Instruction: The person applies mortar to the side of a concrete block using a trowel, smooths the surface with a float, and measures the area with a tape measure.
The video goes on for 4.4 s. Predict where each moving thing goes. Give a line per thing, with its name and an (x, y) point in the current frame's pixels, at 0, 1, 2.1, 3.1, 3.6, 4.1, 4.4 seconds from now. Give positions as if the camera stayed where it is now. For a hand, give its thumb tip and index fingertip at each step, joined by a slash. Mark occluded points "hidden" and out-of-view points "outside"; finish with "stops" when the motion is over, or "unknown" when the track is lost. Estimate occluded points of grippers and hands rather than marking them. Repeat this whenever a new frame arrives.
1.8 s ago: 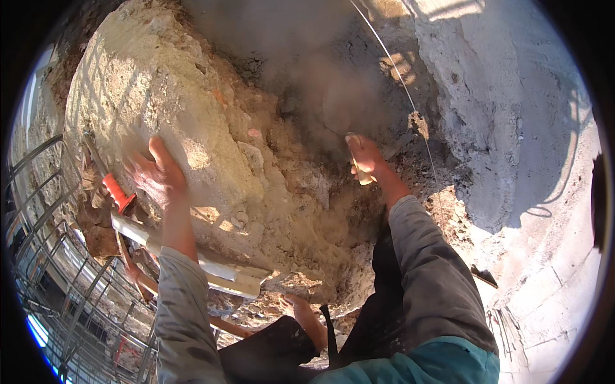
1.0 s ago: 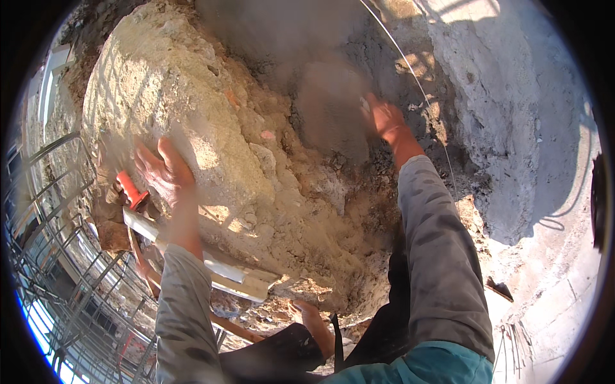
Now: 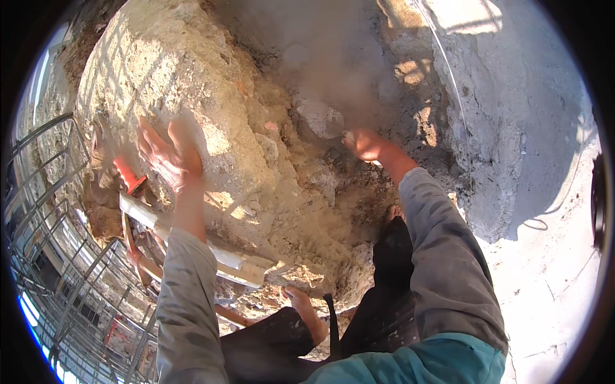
steel trowel with wooden handle: (329, 125) (337, 128) (307, 95) (346, 59) (312, 75) (349, 79) (396, 118)
right hand: (338, 138)/(342, 134) (359, 139)/(363, 132) (318, 92)/(334, 98) (352, 69)/(355, 76) (325, 80)/(333, 82) (360, 95)/(368, 92) (396, 136)/(406, 136)

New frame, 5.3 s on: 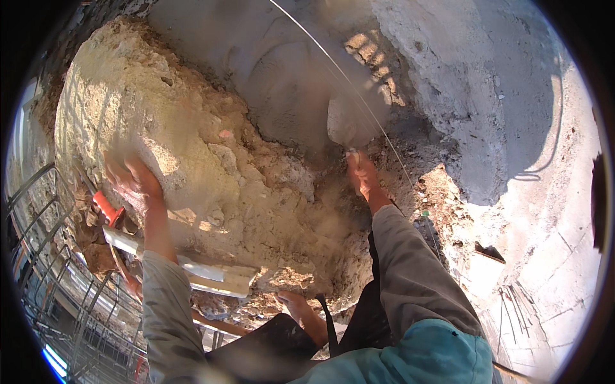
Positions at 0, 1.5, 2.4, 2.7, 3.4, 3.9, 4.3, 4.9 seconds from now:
steel trowel with wooden handle: (346, 130) (357, 125) (280, 99) (286, 56) (241, 235) (164, 235) (147, 237) (147, 237)
long white plastering float: (184, 269) (184, 269) (184, 269) (184, 269) (184, 269) (172, 272) (167, 321) (345, 180)
left hand: (130, 149)/(105, 147) (131, 146)/(105, 149) (126, 155)/(102, 155) (128, 154)/(103, 156) (136, 151)/(102, 158) (172, 251)/(167, 260) (199, 312)/(183, 308) (155, 133)/(109, 152)
right hand: (349, 152)/(352, 152) (363, 148)/(369, 143) (288, 121)/(299, 120) (298, 75)/(310, 69) (283, 259)/(285, 244) (213, 265)/(199, 239) (257, 341)/(230, 310) (353, 219)/(360, 207)

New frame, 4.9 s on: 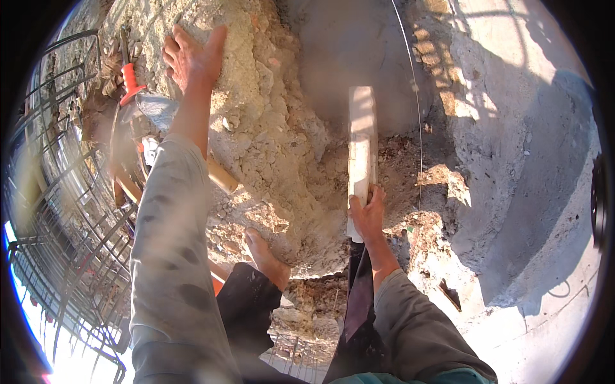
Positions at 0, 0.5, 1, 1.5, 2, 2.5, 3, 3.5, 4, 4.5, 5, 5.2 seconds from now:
long white plastering float: (362, 158) (340, 82) (312, 16) (328, 65) (358, 146) (321, 26) (376, 83) (349, 9) (402, 76) (399, 37) (395, 10) (390, 33)
right hand: (353, 196)/(364, 189) (337, 107)/(345, 106) (311, 23)/(325, 25) (326, 83)/(337, 82) (359, 172)/(368, 165) (313, 42)/(327, 45) (365, 106)/(372, 109) (341, 15)/(353, 24) (401, 97)/(406, 100) (399, 47)/(407, 55) (394, 17)/(404, 27) (391, 50)/(404, 55)

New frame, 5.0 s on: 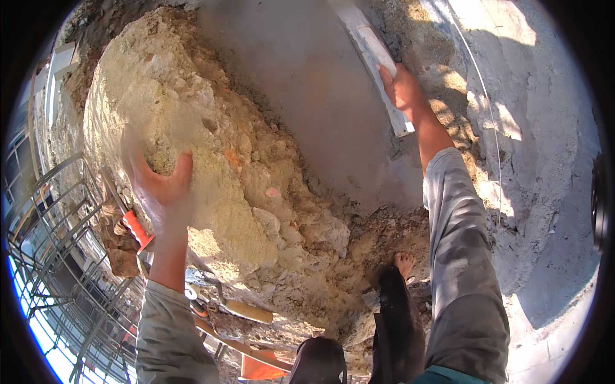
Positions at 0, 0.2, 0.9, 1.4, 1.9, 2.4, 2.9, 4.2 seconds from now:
long white plastering float: (379, 58) (381, 89) (363, 87) (412, 125) (409, 134) (377, 208) (352, 72) (342, 188)
left hand: (179, 150)/(129, 124) (176, 158)/(126, 131) (179, 149)/(128, 127) (176, 138)/(125, 122) (180, 135)/(128, 115) (176, 146)/(124, 125) (184, 146)/(131, 120) (174, 139)/(122, 118)
right hand: (381, 69)/(394, 75) (388, 111)/(402, 109) (369, 101)/(385, 100) (417, 148)/(426, 146) (411, 155)/(421, 153) (393, 232)/(403, 220) (344, 73)/(363, 73) (354, 221)/(366, 211)

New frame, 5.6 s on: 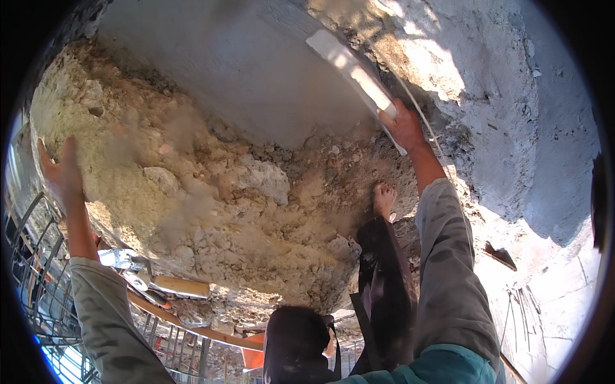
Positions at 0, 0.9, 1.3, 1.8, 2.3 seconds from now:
long white plastering float: (369, 86) (352, 166) (291, 60) (363, 182) (225, 81)
left hand: (71, 135)/(41, 139) (78, 121)/(46, 129) stops
right hand: (379, 113)/(390, 105) (377, 183)/(381, 166) (310, 84)/(322, 77) (385, 204)/(389, 189) (230, 100)/(251, 92)

